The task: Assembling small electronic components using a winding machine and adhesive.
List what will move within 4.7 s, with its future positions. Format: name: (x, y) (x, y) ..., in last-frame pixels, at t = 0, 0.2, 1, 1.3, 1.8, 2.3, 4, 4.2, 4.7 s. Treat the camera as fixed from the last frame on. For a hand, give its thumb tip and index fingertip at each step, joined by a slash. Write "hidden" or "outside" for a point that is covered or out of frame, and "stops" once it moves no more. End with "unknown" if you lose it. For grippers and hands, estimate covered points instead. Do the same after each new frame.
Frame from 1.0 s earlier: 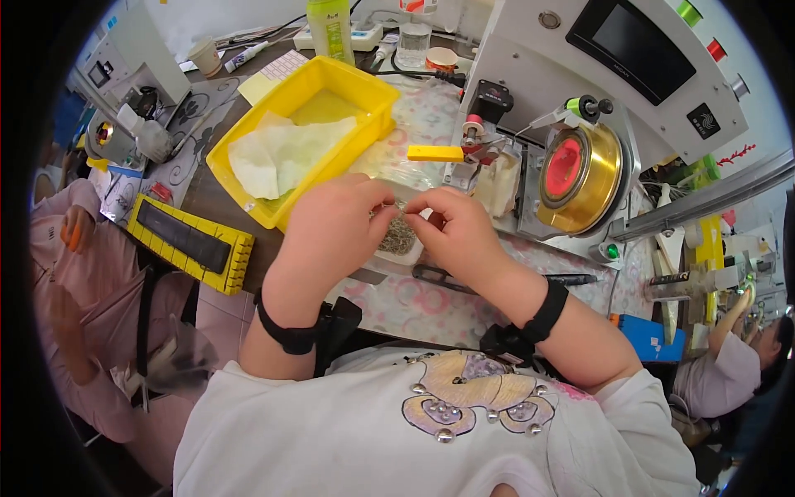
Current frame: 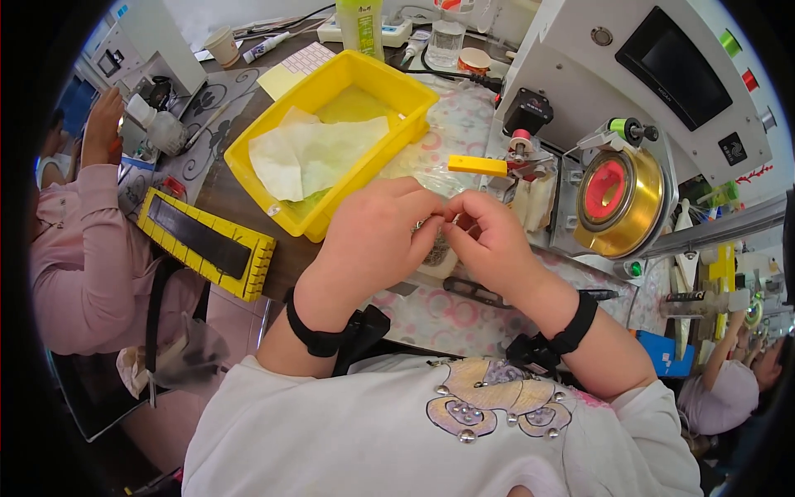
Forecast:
small metal hook: (445, 220) (442, 217) (436, 196) (442, 197) (441, 198) (431, 207) (558, 156) (555, 154) (545, 158)
left hand: (432, 222)/(432, 214) (431, 223)/(432, 216) (427, 194)/(429, 194) (436, 206)/(432, 205) (428, 200)/(426, 192) (425, 200)/(423, 198) (532, 162)/(549, 150) (529, 166)/(550, 152) (523, 85)/(531, 105)
right hand: (445, 230)/(448, 221) (444, 229)/(448, 220) (443, 209)/(448, 194) (447, 201)/(450, 191) (447, 205)/(449, 198) (438, 212)/(435, 207) (549, 159)/(547, 171) stops

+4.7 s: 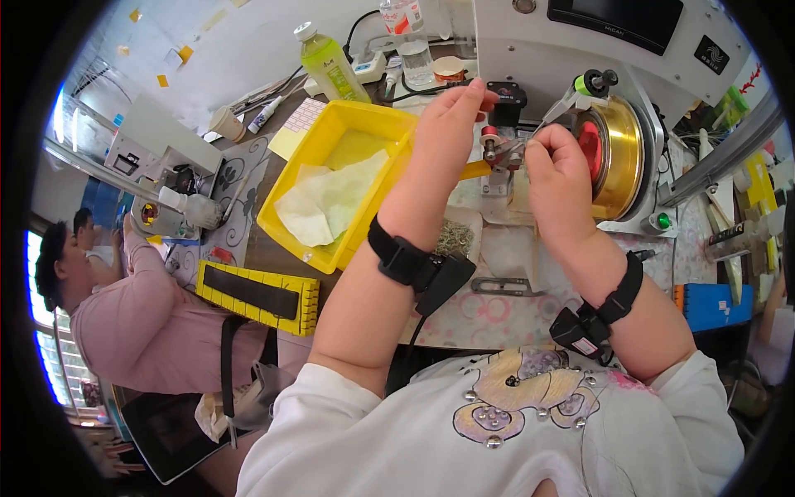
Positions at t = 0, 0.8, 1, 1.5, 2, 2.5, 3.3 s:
left hand: (478, 81)/(498, 96) (474, 89)/(522, 130) (461, 104)/(505, 135) (471, 101)/(489, 114) (674, 39)/(659, 32) unknown
right hand: (523, 142)/(528, 151) (538, 145)/(533, 152) (514, 150)/(514, 158) (719, 175)/(739, 122) unknown

